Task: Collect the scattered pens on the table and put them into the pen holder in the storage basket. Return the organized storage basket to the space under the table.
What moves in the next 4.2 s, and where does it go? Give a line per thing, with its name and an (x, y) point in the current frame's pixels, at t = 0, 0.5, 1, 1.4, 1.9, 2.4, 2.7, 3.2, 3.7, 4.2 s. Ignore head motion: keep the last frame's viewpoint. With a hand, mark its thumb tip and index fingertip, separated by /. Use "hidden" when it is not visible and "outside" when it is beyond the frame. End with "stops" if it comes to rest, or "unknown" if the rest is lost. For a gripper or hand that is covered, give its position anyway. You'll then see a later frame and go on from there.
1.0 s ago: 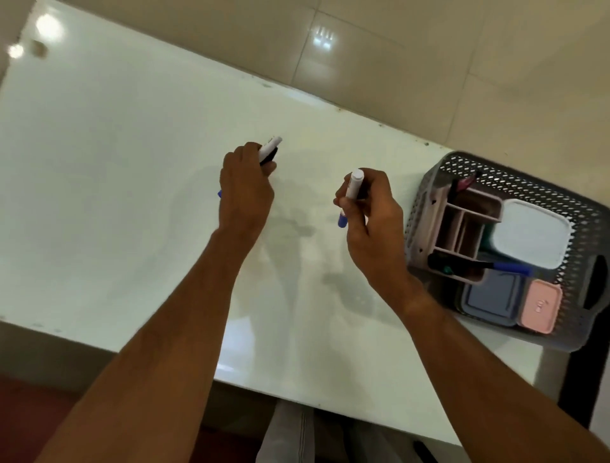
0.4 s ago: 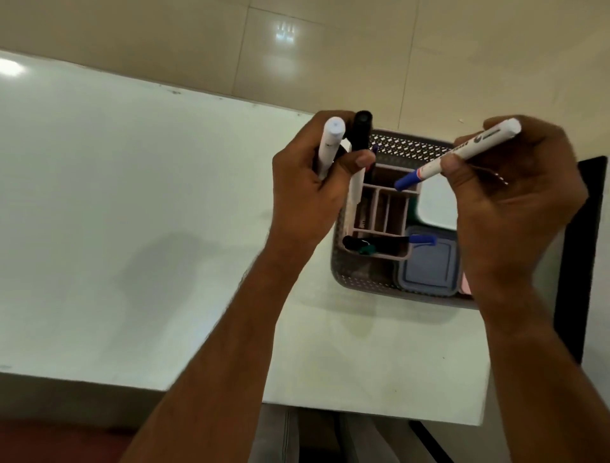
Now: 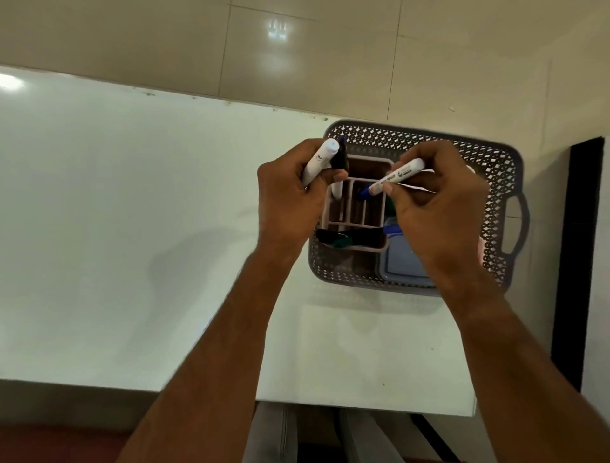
white marker with blue cap: (393, 179) (367, 182) (364, 183) (361, 183) (361, 183) (361, 183) (361, 183) (361, 183) (358, 183) (356, 182)
white marker with blue cap: (318, 163) (323, 169) (391, 160) (436, 159) (409, 187) (389, 190) (392, 182) (392, 186) (386, 185) (381, 184)
white marker with black cap: (339, 172) (341, 177) (343, 182) (345, 186) (345, 186) (345, 186) (345, 186) (345, 186) (342, 187) (341, 188)
left hand: (326, 168)/(326, 153) (341, 173)/(334, 146) (392, 171)/(397, 129) (342, 145)/(325, 118) (329, 167)/(322, 147) (333, 174)/(325, 153) (329, 174)/(321, 154) (292, 171)/(294, 160) (311, 185)/(323, 174) (321, 192)/(330, 180)
right hand: (387, 184)/(404, 163) (374, 185)/(378, 153) (388, 162)/(406, 138) (466, 152)/(475, 144) (426, 183)/(432, 175) (392, 190)/(397, 167) (402, 183)/(414, 158) (559, 202)/(565, 185) (522, 223)/(520, 203) (512, 226)/(513, 201)

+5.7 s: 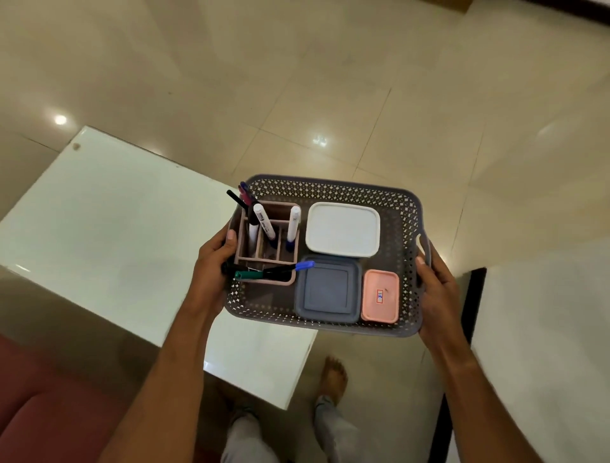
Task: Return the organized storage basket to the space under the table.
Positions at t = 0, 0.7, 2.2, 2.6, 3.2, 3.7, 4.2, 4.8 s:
white marker with blue cap: (265, 223) (306, 154) (266, 107) (241, 135) (260, 160) (289, 145) (314, 154) (315, 182)
white marker with blue cap: (293, 227) (332, 154) (272, 89) (238, 115) (244, 149) (271, 141) (298, 152) (303, 182)
white marker with black cap: (254, 227) (296, 159) (269, 118) (247, 143) (271, 163) (297, 145) (321, 153) (320, 181)
gray perforated storage basket: (326, 255) (377, 171) (302, 58) (253, 79) (237, 114) (253, 115) (280, 132) (287, 167)
left hand: (235, 231)/(249, 218) (277, 168)/(287, 156) (274, 114)/(262, 111) (255, 140)/(241, 140) (284, 155)/(271, 166) (312, 141)/(300, 150) (333, 148)/(325, 161) (329, 180)/(320, 183)
right hand: (417, 259)/(419, 235) (461, 157)/(455, 137) (312, 11)/(295, 8) (243, 26)/(225, 27) (192, 76)/(176, 86) (202, 91)/(187, 105) (237, 114)/(225, 127) (255, 148)/(244, 163)

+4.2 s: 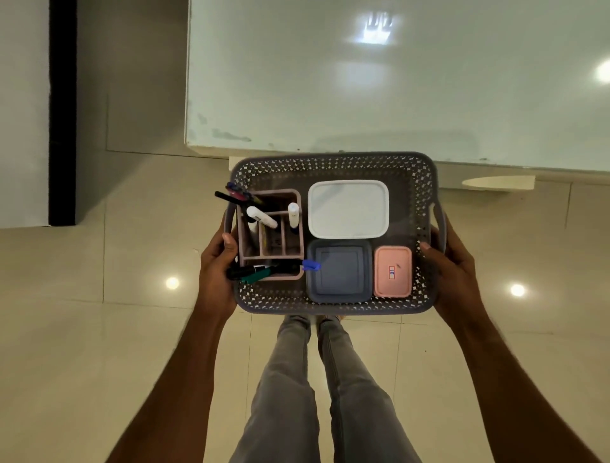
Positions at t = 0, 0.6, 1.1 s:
white marker with blue cap: (263, 218) (271, 221) (273, 188)
white marker with blue cap: (294, 216) (291, 219) (291, 188)
white marker with black cap: (252, 222) (264, 225) (267, 191)
gray perforated storage basket: (334, 233) (320, 229) (312, 200)
left hand: (230, 232)/(242, 215) (250, 230)/(264, 225) (256, 198)/(264, 197)
right hand: (425, 246)/(433, 209) (380, 243)/(385, 215) (361, 218)/(361, 187)

